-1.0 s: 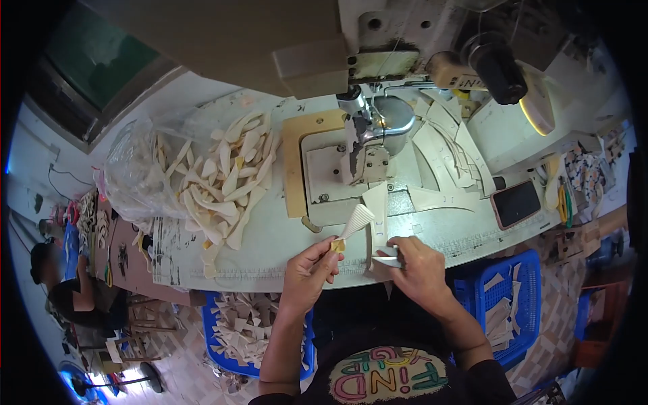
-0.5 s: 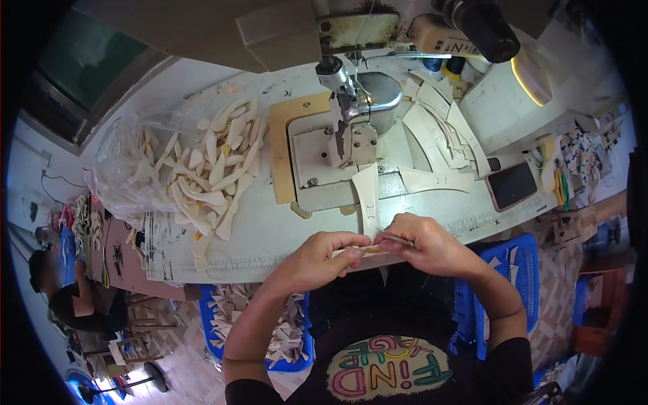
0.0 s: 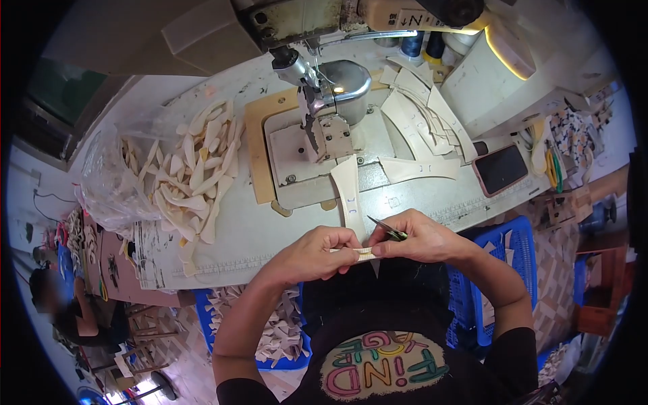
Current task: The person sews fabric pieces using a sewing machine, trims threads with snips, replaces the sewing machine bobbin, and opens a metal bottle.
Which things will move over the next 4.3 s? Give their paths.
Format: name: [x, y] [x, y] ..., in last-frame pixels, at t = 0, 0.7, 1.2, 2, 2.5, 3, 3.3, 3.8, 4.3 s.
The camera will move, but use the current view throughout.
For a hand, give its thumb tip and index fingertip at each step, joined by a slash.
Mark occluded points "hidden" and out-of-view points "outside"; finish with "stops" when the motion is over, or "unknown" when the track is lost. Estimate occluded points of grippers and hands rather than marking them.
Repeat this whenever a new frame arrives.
green-handled thread snips: [391, 231] [395, 227] [392, 217] [385, 207] [382, 204] [387, 210] [392, 211] [394, 215] [396, 216]
small ribbed cream and yellow fabric piece: [364, 253] [371, 250] [362, 237] [353, 231] [355, 231] [361, 240] [365, 243] [367, 245] [362, 247]
flat cream hourglass-shaped fabric strip: [352, 211] [352, 211] [352, 211] [354, 223] [354, 223] [356, 233] [360, 236] stops
left hand: [364, 255]/[360, 261] [366, 253]/[368, 261] [359, 238]/[358, 245] [347, 217]/[344, 238] [349, 226]/[348, 248] [351, 238]/[352, 253] [352, 240]/[350, 256] [353, 241]/[351, 256] [348, 241]/[353, 255]
right hand: [378, 252]/[376, 251] [378, 257]/[378, 254] [372, 237]/[374, 234] [362, 227]/[364, 224] [365, 228]/[365, 226] [373, 238]/[369, 229] [375, 237]/[371, 234] [376, 247]/[371, 239] [375, 247]/[369, 238]

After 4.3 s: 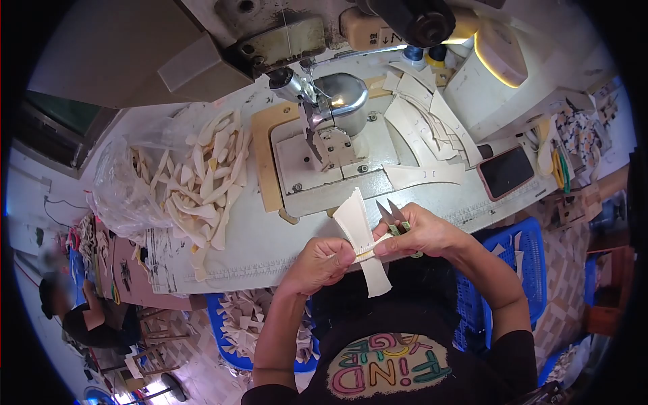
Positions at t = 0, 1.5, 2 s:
green-handled thread snips: [398, 223] [374, 192] [378, 198]
small ribbed cream and yellow fabric piece: [364, 254] [338, 221] [338, 212]
flat cream hourglass-shaped fabric strip: [363, 245] [333, 213] [330, 207]
left hand: [351, 248]/[357, 262] [329, 224]/[336, 228] [323, 209]/[331, 220]
right hand: [377, 254]/[373, 245] [349, 216]/[347, 209] [349, 217]/[345, 203]

